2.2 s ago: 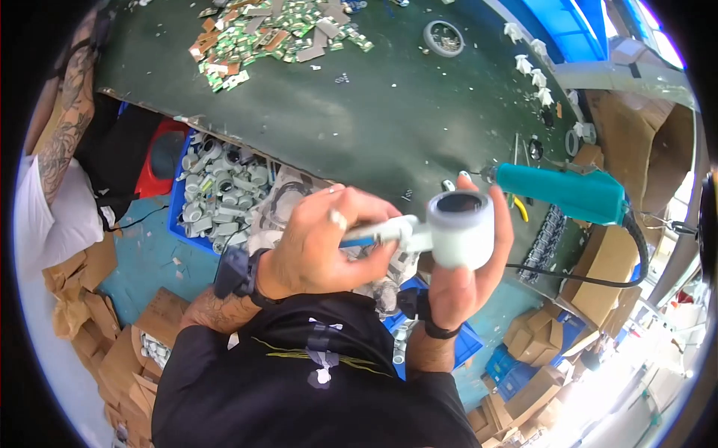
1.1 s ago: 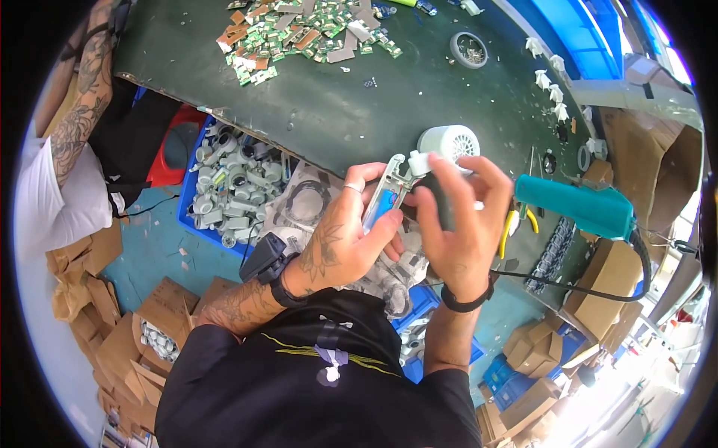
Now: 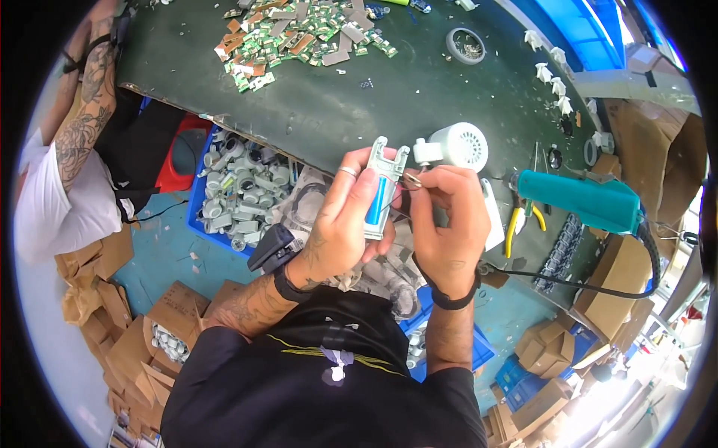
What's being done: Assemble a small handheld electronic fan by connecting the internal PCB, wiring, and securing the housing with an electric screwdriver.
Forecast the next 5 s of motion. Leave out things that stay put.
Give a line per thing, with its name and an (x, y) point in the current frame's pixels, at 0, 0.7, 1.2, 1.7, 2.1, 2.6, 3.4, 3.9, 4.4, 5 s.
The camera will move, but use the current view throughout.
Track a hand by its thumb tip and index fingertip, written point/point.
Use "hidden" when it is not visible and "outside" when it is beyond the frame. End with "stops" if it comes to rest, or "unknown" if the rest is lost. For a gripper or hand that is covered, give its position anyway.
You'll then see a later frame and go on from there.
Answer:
open white handle shell: (381, 190) (399, 195) (446, 188) stops
blue cylindrical battery: (377, 200) (408, 208) (459, 202) stops
small wired circuit board: (412, 178) (412, 162) (424, 167) (428, 159) (425, 158) (426, 157) (418, 150) (416, 147) (420, 149) (417, 163)
yellow-handled cutting pliers: (522, 216) (522, 216) (522, 216) (522, 216) (522, 216) (522, 216) (522, 216) (536, 211) (533, 269) (429, 228)
left hand: (373, 178)/(393, 159) (399, 203)/(387, 153) (390, 183)/(401, 147) (418, 164)/(431, 152) (415, 162)/(425, 152) (416, 162)/(424, 152) (409, 153)/(418, 144) (407, 152)/(416, 140) (410, 153)/(418, 141) (402, 165)/(414, 156)
right hand: (414, 187)/(421, 177) (423, 178)/(430, 160) (427, 178)/(438, 165) (426, 175)/(437, 172) (427, 174)/(436, 174) (428, 173)/(436, 173) (440, 193)/(457, 181) (529, 229)/(535, 228) (550, 300)/(536, 267) (411, 250)/(425, 233)

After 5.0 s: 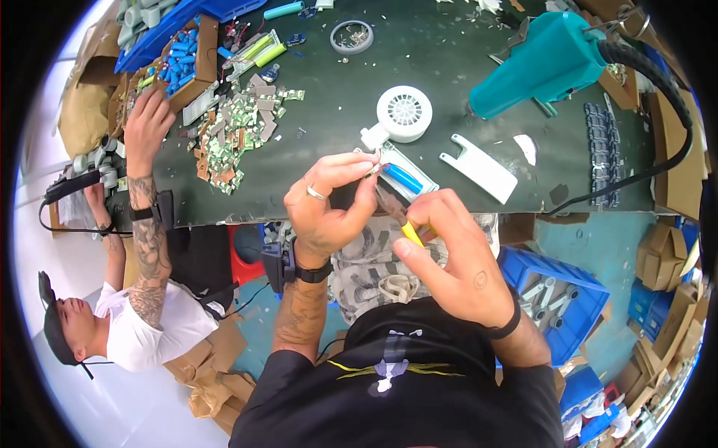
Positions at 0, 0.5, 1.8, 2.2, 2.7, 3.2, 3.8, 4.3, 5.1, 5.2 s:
blue cylindrical battery: hidden hidden hidden hidden hidden hidden (166, 77) (150, 130) (428, 164) (428, 165)
small wired circuit board: (376, 167) (376, 175) (377, 173) (370, 164) (359, 154) hidden hidden hidden (376, 148) (377, 148)
yellow-handled cutting pliers: (404, 221) (407, 210) (412, 203) (422, 203) (514, 156) (524, 148) stops
left hand: (369, 176)/(365, 164) (373, 183)/(367, 173) (374, 179)/(366, 174) (370, 175)/(355, 164) (355, 160)/(346, 141) (375, 155)/(369, 138) (379, 149)/(371, 139) (372, 155)/(372, 140) stops
right hand: (406, 248)/(414, 225) (405, 234)/(416, 220) (408, 226)/(422, 221) (417, 229)/(424, 224) (502, 180)/(517, 169) (463, 219)/(460, 187) (173, 80)/(169, 66) (140, 67)/(150, 60) (394, 156)/(396, 150) (394, 156)/(395, 149)

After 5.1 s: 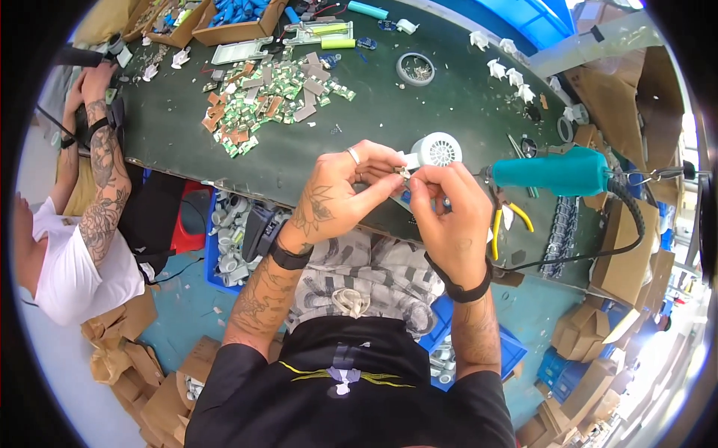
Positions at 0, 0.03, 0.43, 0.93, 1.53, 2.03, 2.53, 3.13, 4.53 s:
white round fan head: (436, 152) (436, 152) (436, 152) (436, 152) (436, 152) (436, 152) (436, 152) (467, 173) (450, 360)
small wired circuit board: (403, 172) (404, 173) (406, 177) (403, 183) (396, 169) (400, 171) (395, 170) (428, 238) (401, 409)
left hand: (394, 177)/(401, 160) (393, 178)/(401, 161) (394, 181)/(404, 167) (393, 187)/(404, 175) (391, 178)/(387, 161) (390, 178)/(389, 162) (391, 179)/(387, 161) (422, 233)/(418, 220) (405, 379)/(419, 384)
right hand: (416, 186)/(422, 181) (416, 185)/(422, 181) (416, 187)/(423, 181) (408, 193)/(416, 189) (413, 198)/(422, 182) (424, 197)/(434, 175) (427, 188)/(461, 152) (430, 199)/(505, 165) (444, 366)/(497, 336)

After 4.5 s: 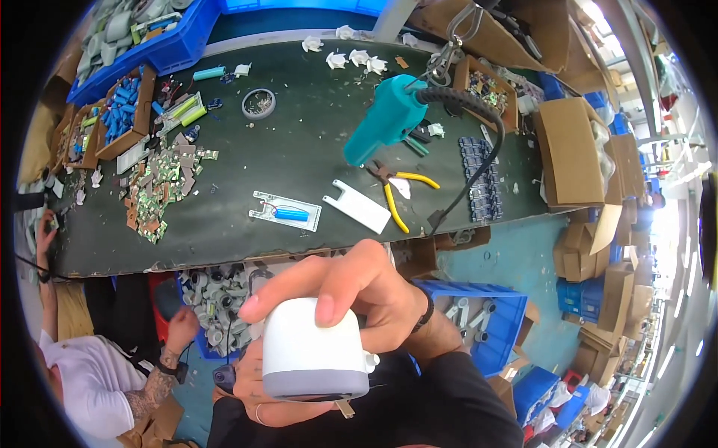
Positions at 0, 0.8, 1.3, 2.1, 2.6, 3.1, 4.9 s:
white round fan head: (315, 349) (317, 348) (284, 276) (279, 253) (254, 150) (256, 161) (256, 161)
blue cylindrical battery: (292, 214) (292, 214) (292, 214) (292, 214) (292, 214) (298, 210) (420, 221)
small wired circuit board: (344, 409) (345, 409) (279, 368) (219, 257) (203, 210) (216, 195) hidden
left hand: (341, 379)/(347, 381) (326, 394)/(331, 397) (325, 347)/(293, 347) (310, 325)/(276, 319) (244, 204)/(230, 189) (247, 186)/(238, 184) (209, 168)/(202, 163)
right hand: (327, 357)/(324, 316) (330, 362)/(322, 311) (306, 325)/(291, 227) (293, 290)/(279, 199) (268, 173)/(263, 121) (297, 213)/(297, 188) (420, 223)/(423, 225)

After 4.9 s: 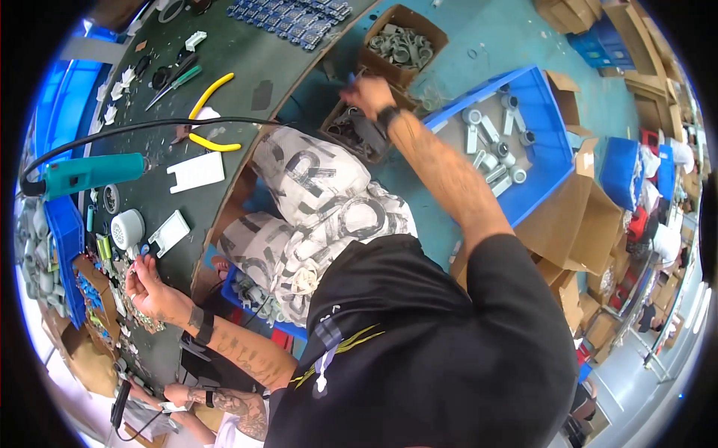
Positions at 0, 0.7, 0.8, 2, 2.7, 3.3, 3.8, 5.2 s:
open white handle shell: (169, 233) (169, 233) (169, 233) (181, 224) (200, 217) (202, 251) (241, 294) (204, 253)
blue cylindrical battery: hidden (149, 249) (151, 248) (165, 202) (164, 198) (189, 208) (195, 224) (210, 259)
left hand: (136, 258)/(134, 259) (146, 264)/(142, 263) (146, 262)/(142, 261) (204, 245)/(175, 242) (232, 233)/(202, 236) (219, 271)/(203, 274) (239, 304)/(218, 279) (180, 283)/(175, 244)
right hand: (353, 82)/(359, 80) (251, 274)/(243, 271) (231, 275)/(222, 271) (162, 211)/(158, 199) (168, 199)/(162, 194) (185, 213)/(176, 194) (193, 228)/(182, 208) (224, 260)/(199, 255)

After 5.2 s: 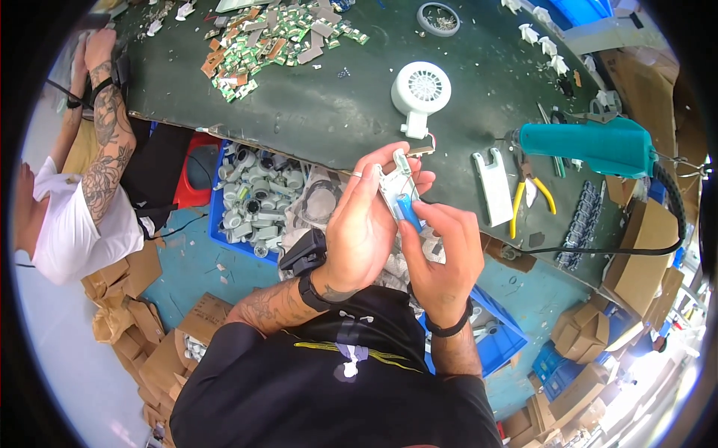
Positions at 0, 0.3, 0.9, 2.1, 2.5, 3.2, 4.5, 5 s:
white round fan head: (421, 90) (421, 90) (421, 90) (421, 113) (418, 119) (421, 124) stops
open white handle shell: (399, 190) (400, 190) (410, 196) (366, 176) (371, 177) (373, 185) (361, 183) (359, 184)
blue cylindrical battery: (408, 213) (406, 210) (405, 207) (356, 189) (359, 193) (364, 202) (348, 199) (348, 208)
small wired circuit board: (420, 151) (420, 151) (420, 151) (394, 175) (396, 181) (399, 191) (384, 178) (381, 182)
left hand: (362, 166)/(402, 144) (361, 165)/(405, 145) (407, 199)/(414, 151) (368, 182)/(379, 161) (376, 183)/(386, 167) (379, 195)/(381, 166) (364, 186)/(376, 165) (356, 167)/(376, 144)
right hand: (406, 227)/(420, 206) (405, 224)/(415, 204) (400, 226)/(401, 215) (411, 186)/(413, 174) (409, 192)/(414, 184) (414, 200)/(417, 191) (401, 195)/(411, 187) (403, 197)/(410, 187)

